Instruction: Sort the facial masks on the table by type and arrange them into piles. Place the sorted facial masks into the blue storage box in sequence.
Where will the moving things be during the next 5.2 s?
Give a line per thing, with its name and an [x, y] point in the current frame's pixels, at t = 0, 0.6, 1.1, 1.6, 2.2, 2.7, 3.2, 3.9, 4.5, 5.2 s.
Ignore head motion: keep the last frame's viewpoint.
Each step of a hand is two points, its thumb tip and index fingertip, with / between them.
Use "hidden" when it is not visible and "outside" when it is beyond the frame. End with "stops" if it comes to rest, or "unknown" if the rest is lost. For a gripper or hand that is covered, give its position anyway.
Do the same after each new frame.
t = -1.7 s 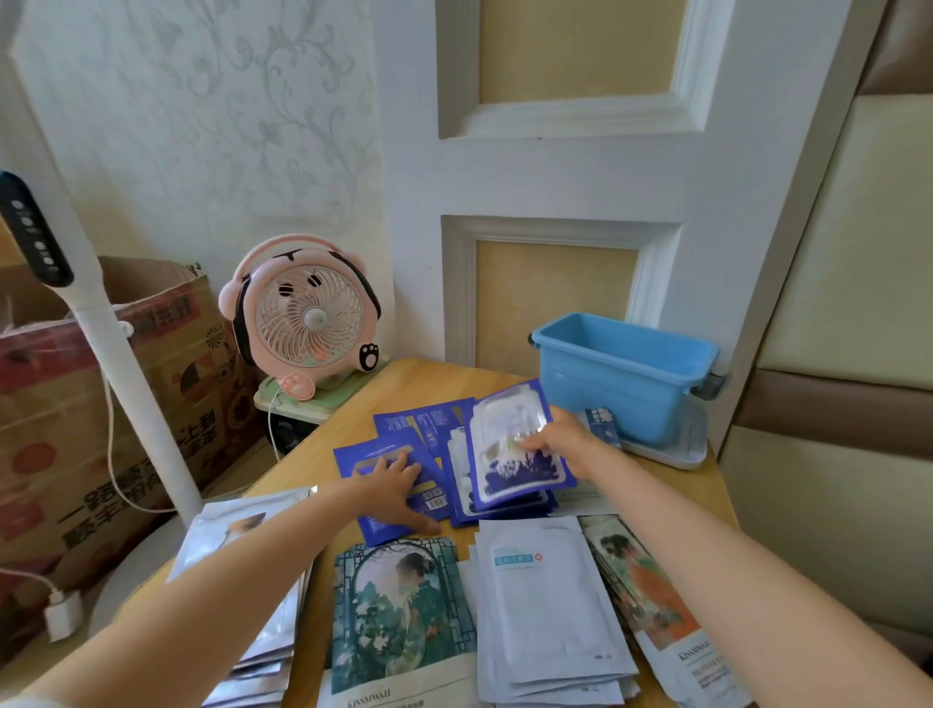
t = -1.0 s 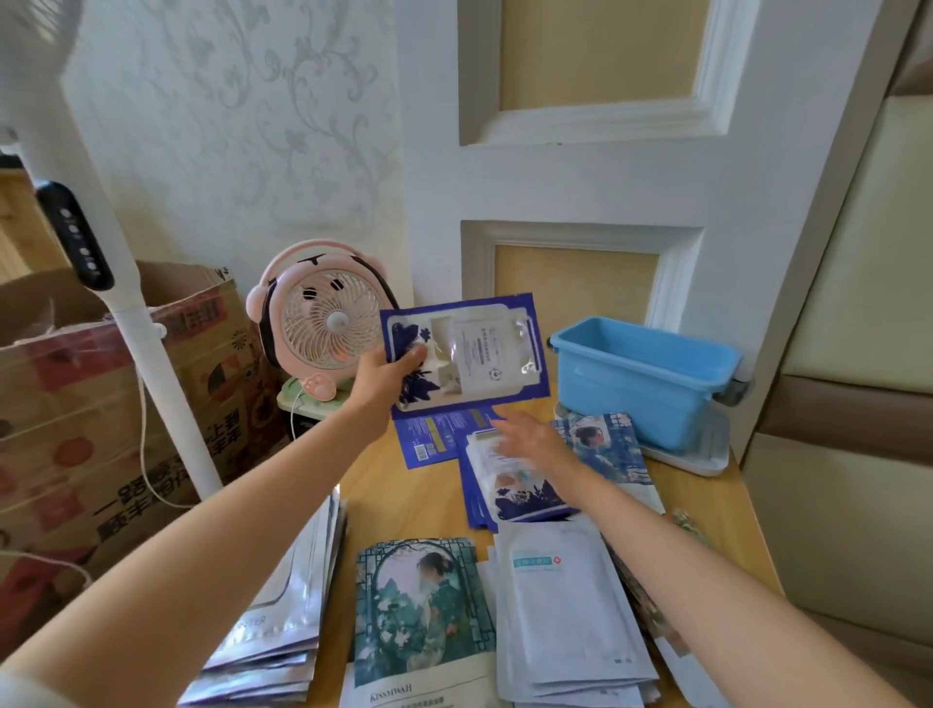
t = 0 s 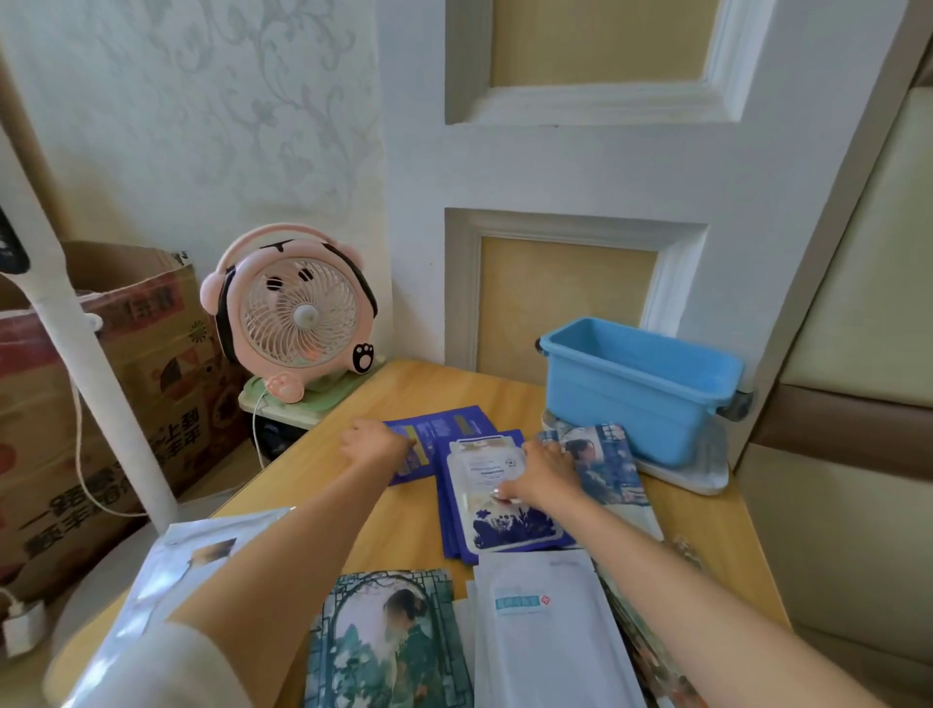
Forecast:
blue plastic storage box: [639, 387] [639, 387] [639, 387] [639, 387] [639, 387] [639, 387] [637, 387] [534, 364] [524, 362] [521, 379]
translucent box lid: [678, 467] [678, 467] [678, 467] [678, 467] [678, 467] [678, 467] [678, 467] [518, 419] [554, 421] [541, 447]
stack of purple-edged mask packets: [496, 504] [496, 504] [496, 504] [496, 504] [496, 504] [496, 504] [451, 510] [374, 461] [356, 461] [356, 461]
purple-edged mask packet: [500, 493] [462, 544] [462, 544] [462, 544] [462, 544] [462, 544] hidden hidden hidden hidden
purple-edged mask packet: [434, 439] [379, 354] [463, 444] [451, 435] [462, 454] [434, 480] [441, 475] [366, 446] [355, 451] [355, 451]
stack of blue illustrated mask packets: [605, 474] [605, 474] [605, 474] [605, 474] [605, 474] [605, 474] [605, 474] [605, 474] [576, 484] [680, 480]
left hand: [411, 439]/[364, 436] [373, 376]/[370, 369] [446, 447]/[447, 441] [391, 377]/[402, 393] [423, 462]/[412, 470] [431, 478]/[406, 478] [413, 490]/[396, 481] [345, 460]/[320, 451] [500, 378]/[500, 363] [515, 418]/[500, 416]
right hand: [493, 492]/[528, 448] [457, 392]/[445, 409] [481, 440]/[480, 419] [476, 419]/[468, 404] [493, 428]/[483, 423] [479, 506]/[475, 456] [689, 413]/[684, 386] [579, 404]/[567, 379] [568, 486]/[590, 466] [688, 476]/[695, 476]

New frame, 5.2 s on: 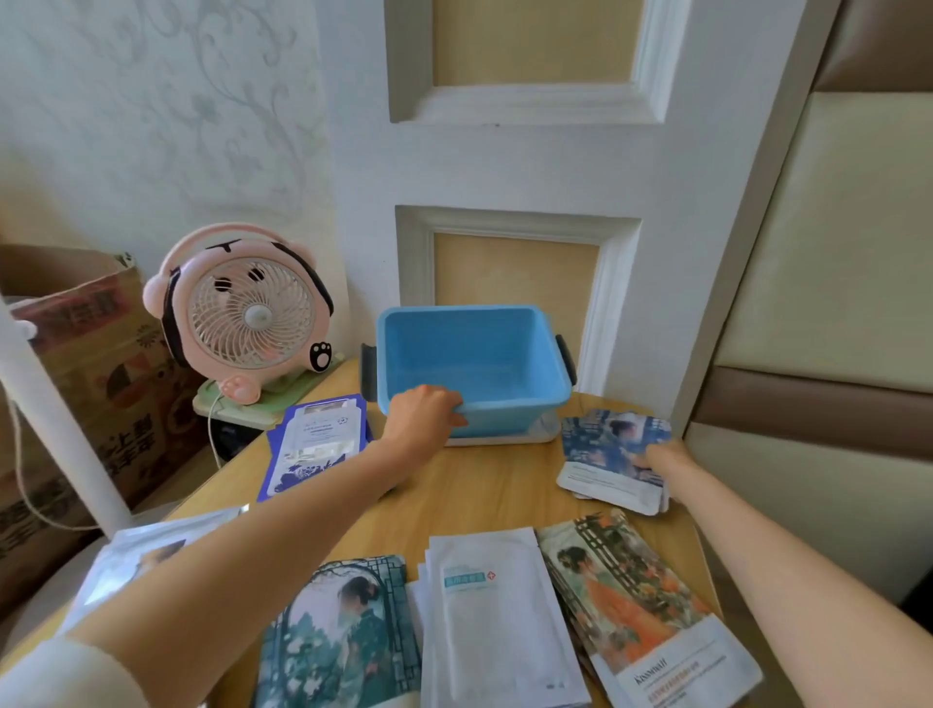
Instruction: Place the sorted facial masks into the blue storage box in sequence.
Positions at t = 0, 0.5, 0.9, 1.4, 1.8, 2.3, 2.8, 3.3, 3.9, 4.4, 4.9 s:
blue plastic storage box: [469, 371] [453, 411] [461, 376] [451, 407] [458, 421] [464, 422] [458, 401] [460, 436] [449, 451] stops
translucent box lid: [488, 435] [470, 482] [481, 471] [481, 471] [480, 474] [479, 478] [479, 482] [510, 500] [510, 500] [510, 500] hidden
stack of purple-edged mask packets: [316, 450] [316, 450] [316, 450] [316, 450] [316, 450] [316, 450] [316, 450] [316, 450] [318, 444] [249, 379] [544, 499]
left hand: [464, 409]/[451, 407] [433, 446]/[413, 451] [443, 463]/[445, 448] [443, 482]/[445, 435] [431, 490]/[446, 448] [327, 432]/[336, 422] [408, 502]/[426, 502] [291, 391]/[302, 414] [318, 445]/[289, 448] [243, 387]/[217, 390] [465, 520]/[450, 479]
right hand: [629, 455]/[636, 455] [612, 419]/[618, 410] [553, 420]/[569, 382] [545, 409]/[542, 412] [542, 431]/[542, 416] [556, 420]/[554, 411] [549, 416]/[549, 412] [554, 430]/[553, 420] [615, 450]/[602, 418] [331, 538]/[358, 464] [596, 494]/[608, 456]

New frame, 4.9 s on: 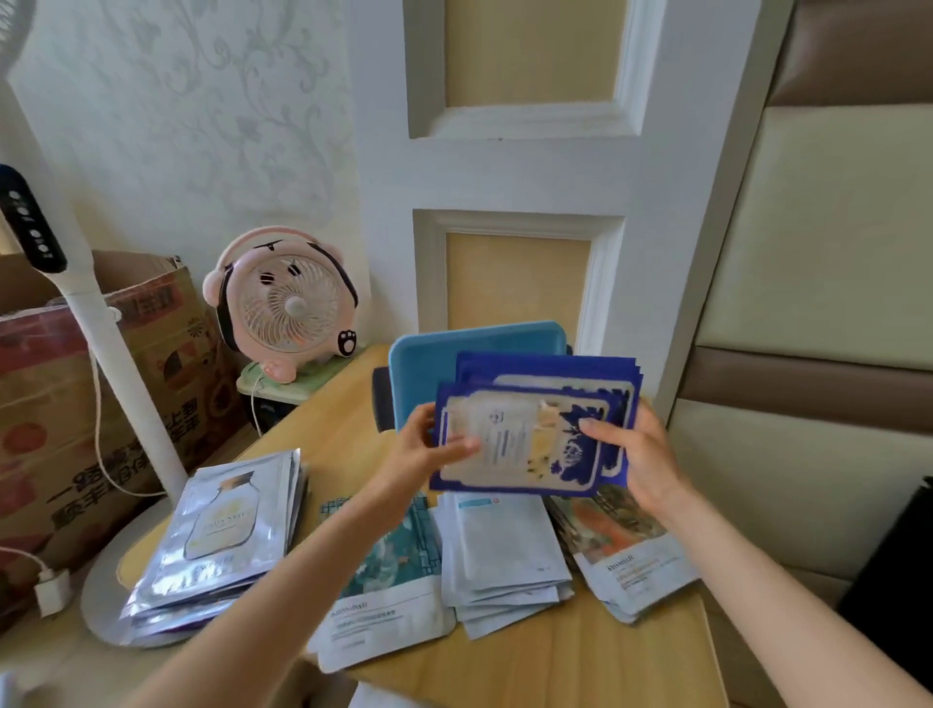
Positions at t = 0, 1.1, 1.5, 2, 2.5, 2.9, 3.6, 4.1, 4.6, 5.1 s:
blue plastic storage box: [469, 358] [444, 392] stops
stack of purple-edged mask packets: [536, 428] [535, 468] [532, 468] [532, 467] [500, 434] [432, 408] [432, 425] [434, 421] stops
stack of silver mask packets: [219, 537] [219, 537] [219, 537] [219, 537] [219, 537] [219, 537] [219, 537] [219, 537] [222, 537] [197, 549]
left hand: [476, 445]/[464, 419] [363, 404]/[341, 386] [432, 408]/[405, 375] [500, 486]/[484, 451] [458, 444]/[449, 422] [400, 417]/[400, 388] [380, 475]/[411, 458] [397, 470]/[420, 452] [223, 484]/[155, 476] [203, 534]/[167, 570]
right hand: [577, 427]/[587, 398] [562, 478]/[568, 449] [562, 475]/[566, 451] [557, 478]/[562, 451] [545, 431]/[553, 400] [457, 411]/[444, 392] [458, 447]/[450, 414] [434, 468]/[445, 409] [293, 466]/[304, 467] [221, 516]/[241, 518]

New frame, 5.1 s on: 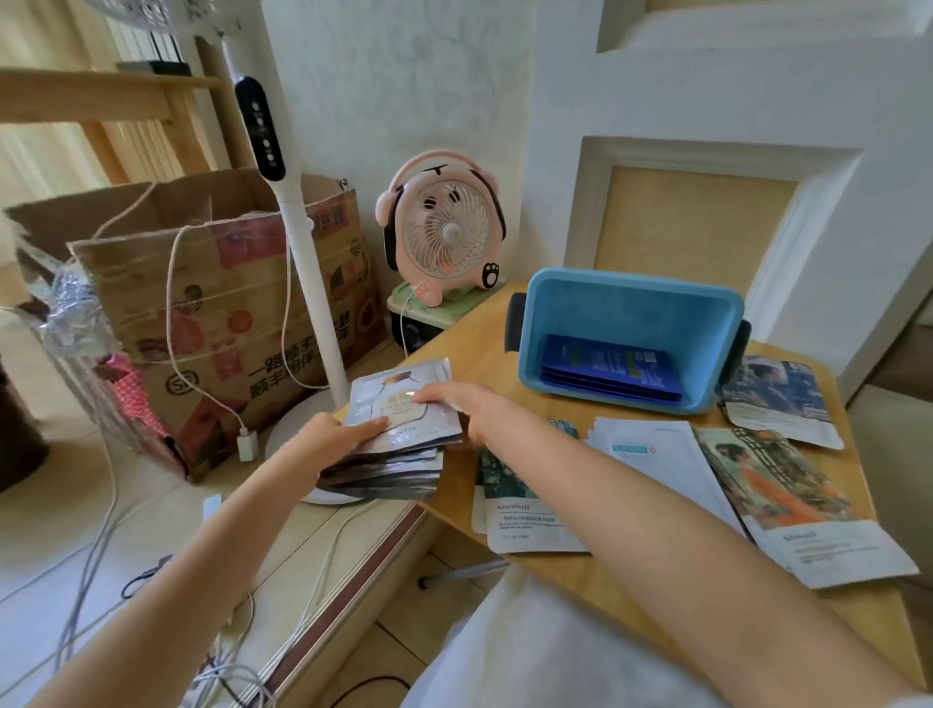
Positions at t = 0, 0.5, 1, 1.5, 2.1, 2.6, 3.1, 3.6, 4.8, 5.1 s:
stack of silver mask packets: [394, 426] [580, 358] [652, 417] [665, 420] [659, 423] [667, 419] [673, 345] [647, 354] [628, 339] [631, 338]
left hand: [389, 418]/[355, 441] [536, 381]/[520, 385] [600, 430]/[589, 388] [605, 427]/[595, 388] [617, 448]/[586, 403] [610, 450]/[596, 408] [582, 369]/[585, 334] [568, 304]/[588, 330] [595, 391]/[588, 321] [585, 395]/[603, 318]
right hand: [406, 405]/[416, 412] [581, 379]/[555, 301] [656, 429]/[625, 367] [679, 451]/[690, 407] [677, 459]/[685, 401] [678, 458]/[684, 403] [718, 346]/[708, 334] [692, 324]/[673, 345] [617, 343]/[608, 323] [621, 397]/[623, 321]

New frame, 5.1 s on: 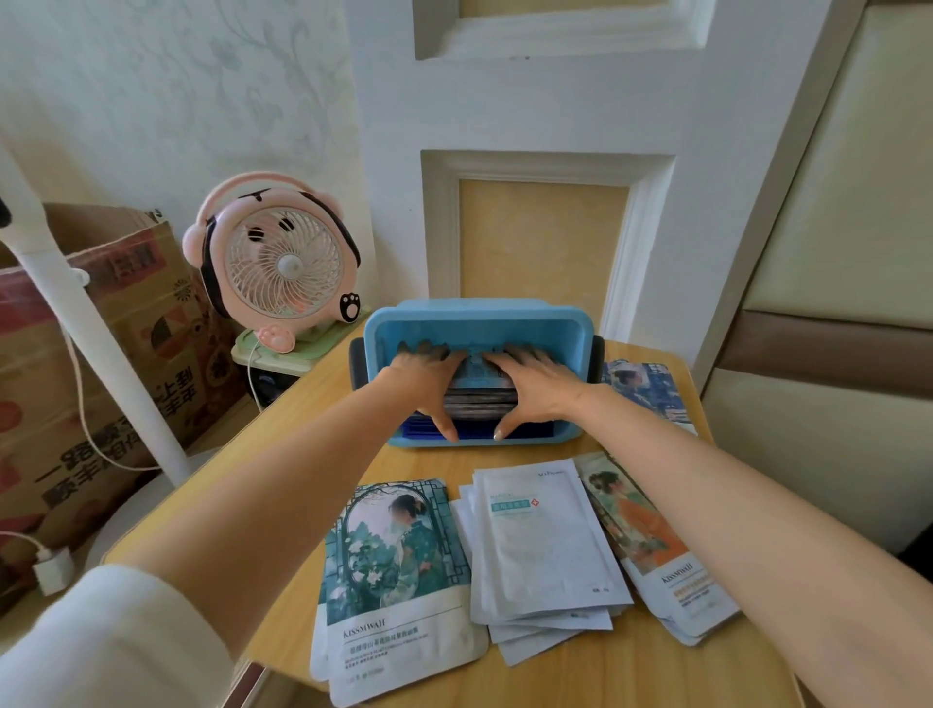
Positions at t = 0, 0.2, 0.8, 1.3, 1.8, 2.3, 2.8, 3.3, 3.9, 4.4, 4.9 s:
stack of silver mask packets: [475, 387] [476, 386] [484, 406] stops
stack of green illustrated mask packets: [399, 584] [399, 584] [399, 572] [365, 448] [543, 464] [540, 466] [486, 361] [478, 356] [491, 369] stops
stack of orange illustrated mask packets: [659, 547] [659, 547] [659, 547] [659, 547] [659, 547] [659, 547] [659, 547] [659, 547] [678, 542] [671, 547] [638, 560]
stack of white mask packets: [542, 552] [542, 552] [542, 552] [542, 552] [542, 552] [542, 552] [542, 552] [542, 552] [532, 545] [488, 545] [475, 553]
left hand: [454, 440]/[464, 348] [463, 436]/[459, 351] [408, 559]/[383, 499] [343, 457]/[333, 427] [503, 472]/[495, 445] [483, 469]/[478, 456] [454, 374]/[433, 351] [455, 366]/[441, 348] [611, 588]/[619, 494] [567, 592]/[575, 506] [568, 618]/[559, 511]
right hand: [492, 437]/[485, 350] [490, 435]/[488, 352] [389, 509]/[415, 465] [417, 467]/[415, 439] [572, 461]/[575, 434] [577, 465]/[575, 440] [541, 368]/[528, 344] [523, 374]/[511, 351] [637, 473]/[657, 466] [640, 500]/[674, 476] [623, 509]/[640, 498]

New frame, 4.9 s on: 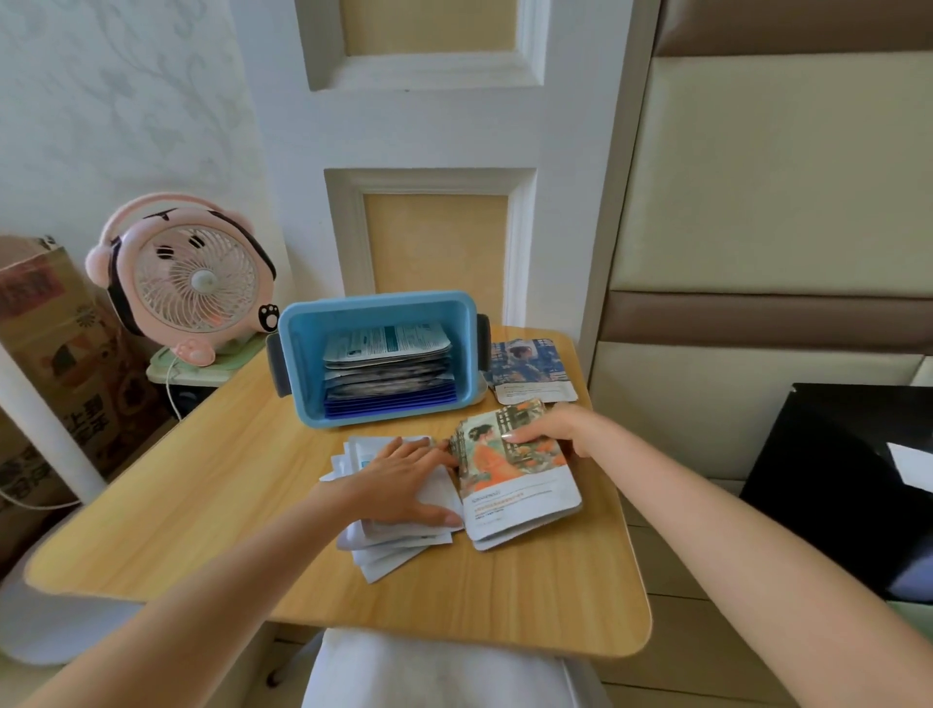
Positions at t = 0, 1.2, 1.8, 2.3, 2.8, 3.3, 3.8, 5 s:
stack of orange illustrated mask packets: [513, 472] [486, 417] [423, 354] [389, 338] stops
stack of blue illustrated mask packets: [529, 371] [529, 371] [529, 371] [529, 371] [529, 371] [529, 371] [531, 370] [497, 423]
stack of white mask packets: [394, 499] [367, 493] stops
left hand: [463, 522]/[463, 457] [465, 438]/[455, 414] [372, 364]/[364, 351] [327, 361]/[339, 328] [328, 360]/[337, 323] [503, 402]/[520, 384] [560, 412]/[526, 365] [464, 429]/[451, 414]
right hand: [511, 446]/[526, 438] [514, 433]/[509, 404] [477, 353]/[483, 349] [448, 347]/[434, 326] [447, 352]/[439, 318] [548, 354]/[532, 343] [538, 370]/[542, 368] [533, 416]/[531, 396]

